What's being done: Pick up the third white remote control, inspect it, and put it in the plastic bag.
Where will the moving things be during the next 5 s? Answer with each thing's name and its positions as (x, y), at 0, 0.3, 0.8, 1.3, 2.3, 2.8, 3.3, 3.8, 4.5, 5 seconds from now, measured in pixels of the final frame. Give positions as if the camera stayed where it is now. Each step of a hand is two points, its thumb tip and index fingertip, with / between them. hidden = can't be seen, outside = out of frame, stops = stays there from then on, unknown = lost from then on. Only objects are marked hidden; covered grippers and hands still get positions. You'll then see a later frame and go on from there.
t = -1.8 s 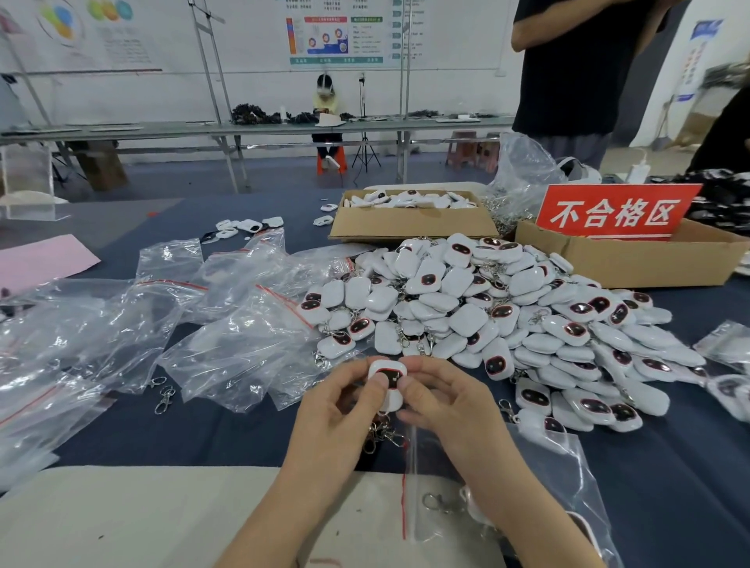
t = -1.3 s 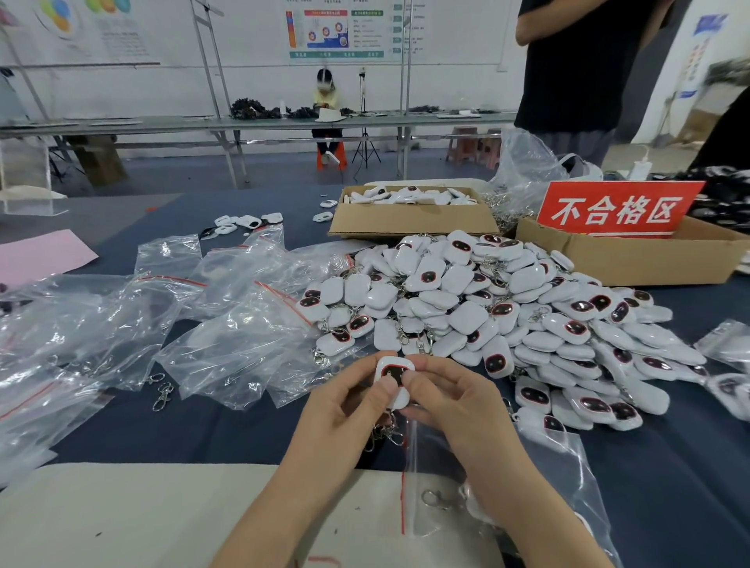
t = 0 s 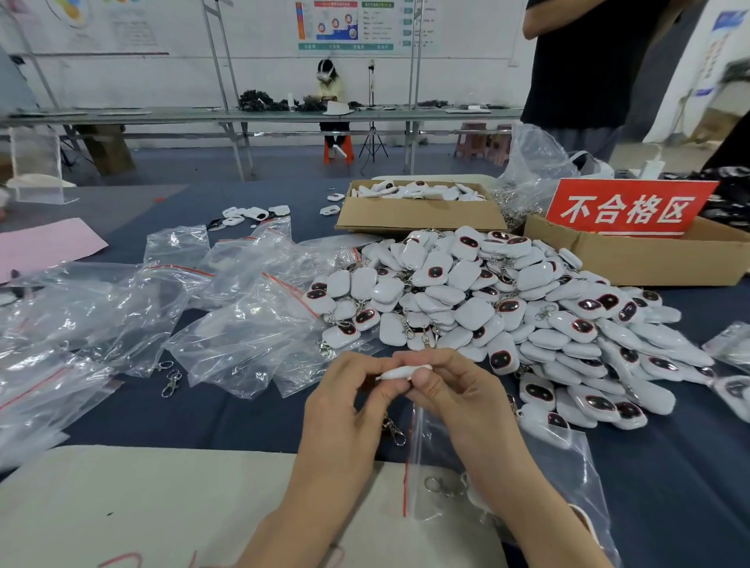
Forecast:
white remote control with keychain: (404, 372) (406, 372) (408, 380) (395, 378) (410, 375) (401, 373) (407, 379) (406, 373) (402, 389) (416, 412)
clear zip bag with red seal: (504, 480) (504, 480) (504, 480) (504, 480) (504, 480) (504, 480) (504, 480) (504, 480) (504, 480) (529, 476)
left hand: (401, 378)/(403, 365) (405, 375)/(405, 362) (389, 383)/(400, 365) (377, 368)/(387, 358) (394, 368)/(409, 366) (389, 384)/(382, 335) (396, 379)/(403, 367) (411, 378)/(402, 339) (387, 394)/(393, 389) (394, 414)/(412, 405)
right hand: (414, 371)/(402, 361) (417, 374)/(405, 358) (412, 379)/(396, 350) (404, 369)/(384, 342) (413, 375)/(409, 357) (409, 367)/(409, 343) (416, 382)/(416, 378) (423, 362)/(413, 348) (442, 372)/(428, 358) (444, 380)/(434, 347)

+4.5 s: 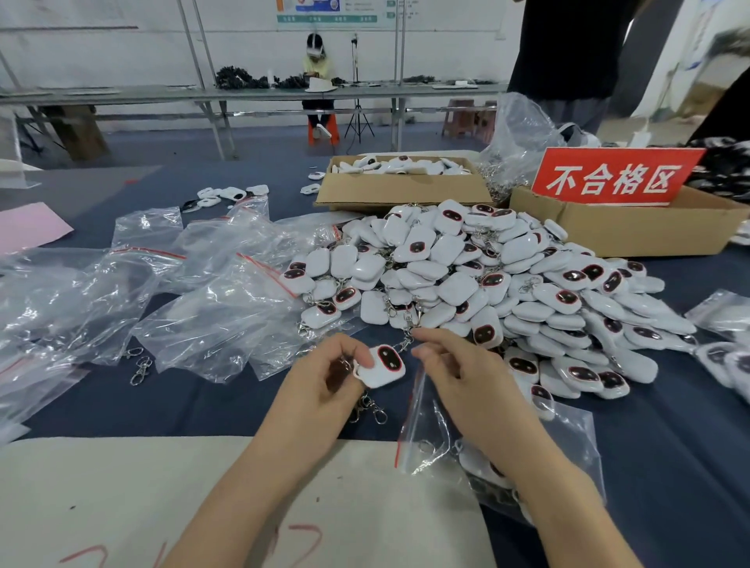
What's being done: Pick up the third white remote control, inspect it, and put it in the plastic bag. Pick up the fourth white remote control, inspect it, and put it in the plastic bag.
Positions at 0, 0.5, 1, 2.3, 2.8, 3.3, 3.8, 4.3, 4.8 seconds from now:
white remote control with keychain: (381, 365) (396, 389) (436, 394) hidden (457, 410) stops
white remote control with keychain: (486, 328) (486, 328) (486, 328) (486, 328) (486, 328) (457, 318) (371, 340) (373, 353) (379, 349)
clear zip bag with red seal: (499, 446) (505, 448) (498, 446) (502, 437) (477, 436) stops
left hand: (366, 372)/(371, 366) (374, 391)/(391, 382) (413, 401)/(425, 369) (432, 391)/(428, 395) (389, 373)/(359, 406) (374, 353)/(374, 371) (360, 338)/(367, 336) (368, 348)/(372, 353) (391, 361)/(391, 341)
right hand: (422, 348)/(407, 334) (425, 356)/(414, 322) (423, 338)/(420, 310) (407, 334)/(397, 323) (471, 337)/(486, 307) (461, 315)/(460, 275) (390, 338)/(390, 304) (383, 346)/(380, 337) (386, 338)/(379, 329)

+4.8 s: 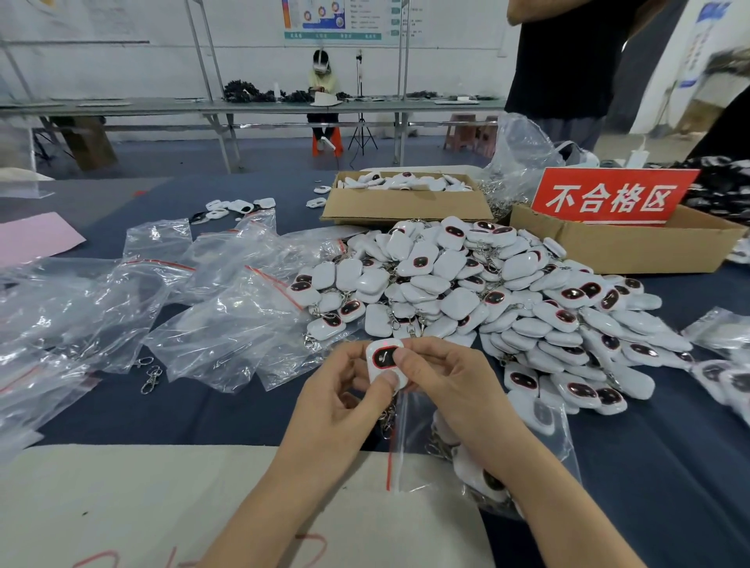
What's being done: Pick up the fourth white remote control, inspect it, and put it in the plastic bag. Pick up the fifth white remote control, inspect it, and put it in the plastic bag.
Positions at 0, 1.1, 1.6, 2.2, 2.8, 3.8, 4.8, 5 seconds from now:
white remote control with keychain: (386, 363) (388, 360) (391, 357) (385, 368) (390, 386) (446, 430) (448, 444) (448, 444)
clear zip bag with red seal: (478, 452) (478, 452) (478, 452) (478, 452) (478, 452) (500, 446) (490, 446) (490, 446)
left hand: (397, 374)/(396, 355) (386, 365)/(401, 349) (390, 368)/(383, 348) (373, 382)/(374, 359) (372, 372)/(385, 356) (408, 417)/(434, 417) (344, 369)/(364, 361) (344, 367)/(364, 360)
right hand: (392, 352)/(386, 343) (386, 361)/(380, 337) (395, 364)/(387, 347) (396, 374)/(381, 346) (475, 307)/(441, 300) (427, 370)/(424, 374) (500, 330)/(492, 317) (492, 341)/(500, 306)

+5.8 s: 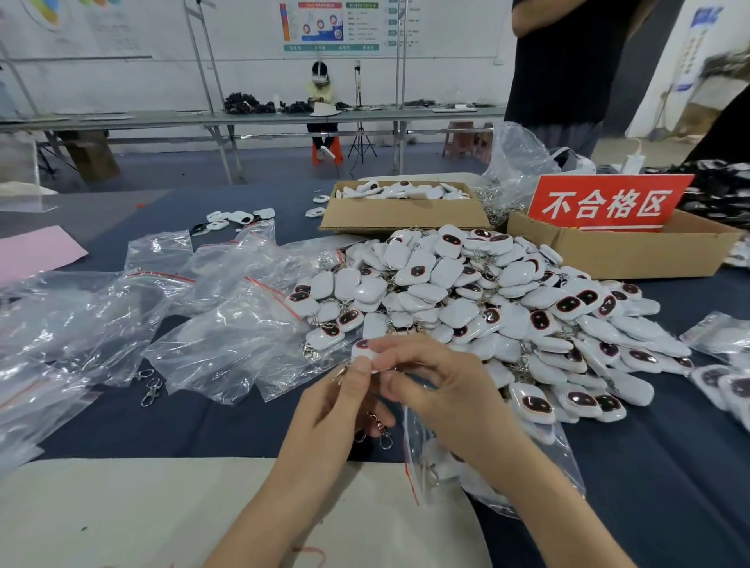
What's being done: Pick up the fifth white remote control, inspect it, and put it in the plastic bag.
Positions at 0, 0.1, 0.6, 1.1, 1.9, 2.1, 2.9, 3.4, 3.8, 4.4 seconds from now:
white remote control with keychain: (366, 354) (367, 349) (376, 366) (376, 372) (381, 370) (380, 371) (387, 372) (388, 369) (385, 373) (375, 379)
left hand: (364, 350)/(396, 392) (358, 344)/(390, 379) (374, 363)/(383, 352) (375, 368)/(387, 370) (390, 381)/(393, 361) (388, 379)/(391, 359) (383, 376)/(390, 372) (377, 367)/(380, 350) (376, 382)/(381, 361) (372, 371)/(387, 378)
right hand: (384, 378)/(375, 374) (396, 371)/(386, 368) (391, 364)/(380, 341) (388, 372)/(376, 350) (390, 363)/(382, 347) (388, 374)/(381, 348) (388, 376)/(387, 365) (396, 385)/(382, 369) (392, 378)/(377, 354) (375, 377)/(375, 357)

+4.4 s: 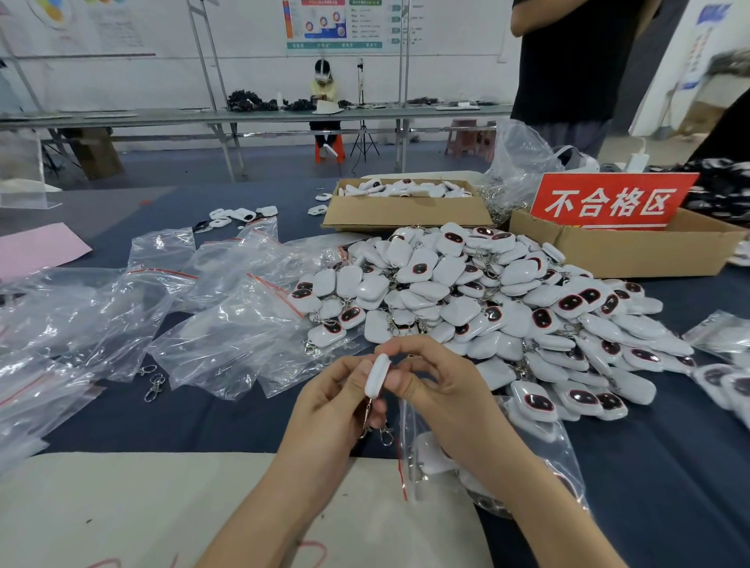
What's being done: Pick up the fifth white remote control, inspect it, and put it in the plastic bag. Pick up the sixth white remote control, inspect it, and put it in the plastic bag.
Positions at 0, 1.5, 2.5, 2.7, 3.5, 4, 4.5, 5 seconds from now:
white remote control with keychain: (377, 375) (395, 409) (470, 431) stops
left hand: (374, 367)/(389, 375) (371, 415)/(401, 416) (344, 395)/(370, 375) (346, 395)/(371, 375) (389, 374)/(395, 364) (383, 372)/(387, 377) (396, 382)/(399, 364) (396, 387)/(396, 364)
right hand: (378, 373)/(377, 353) (411, 382)/(398, 370) (504, 341)/(513, 310) (516, 348)/(509, 316) (400, 362)/(402, 321) (391, 364)/(377, 342) (398, 363)/(388, 349) (395, 369)/(385, 347)

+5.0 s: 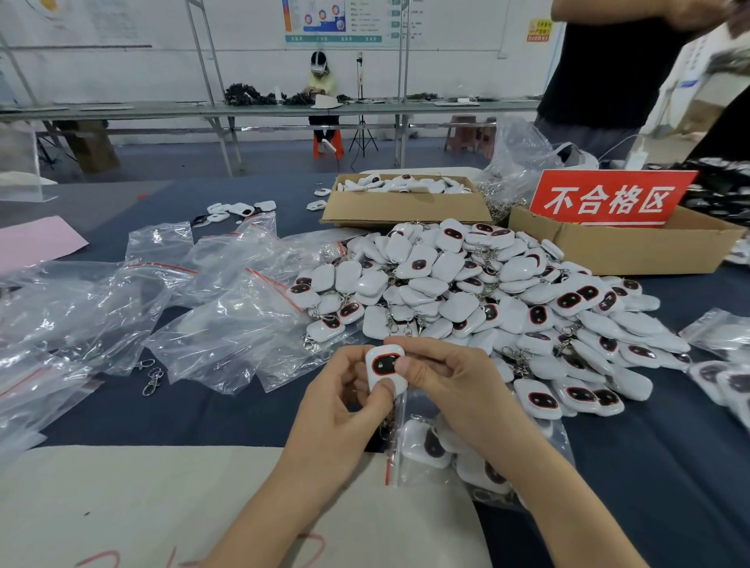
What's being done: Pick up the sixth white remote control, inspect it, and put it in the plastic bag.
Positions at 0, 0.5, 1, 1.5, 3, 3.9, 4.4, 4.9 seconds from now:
white remote control with keychain: (386, 368) (382, 352) (387, 357) (387, 361) (355, 362) (393, 395) (413, 403) (416, 405)
left hand: (395, 381)/(394, 359) (379, 358)/(383, 348) (382, 366)/(386, 348) (381, 374)/(376, 354) (344, 369)/(352, 355) (384, 393)/(389, 361) (402, 394)/(401, 379) (416, 410)/(401, 416)
right hand: (394, 364)/(384, 342) (386, 359)/(385, 334) (397, 366)/(394, 349) (398, 369)/(389, 345) (474, 318)/(460, 299) (471, 324)/(452, 310) (415, 370)/(399, 354) (398, 371)/(386, 350)

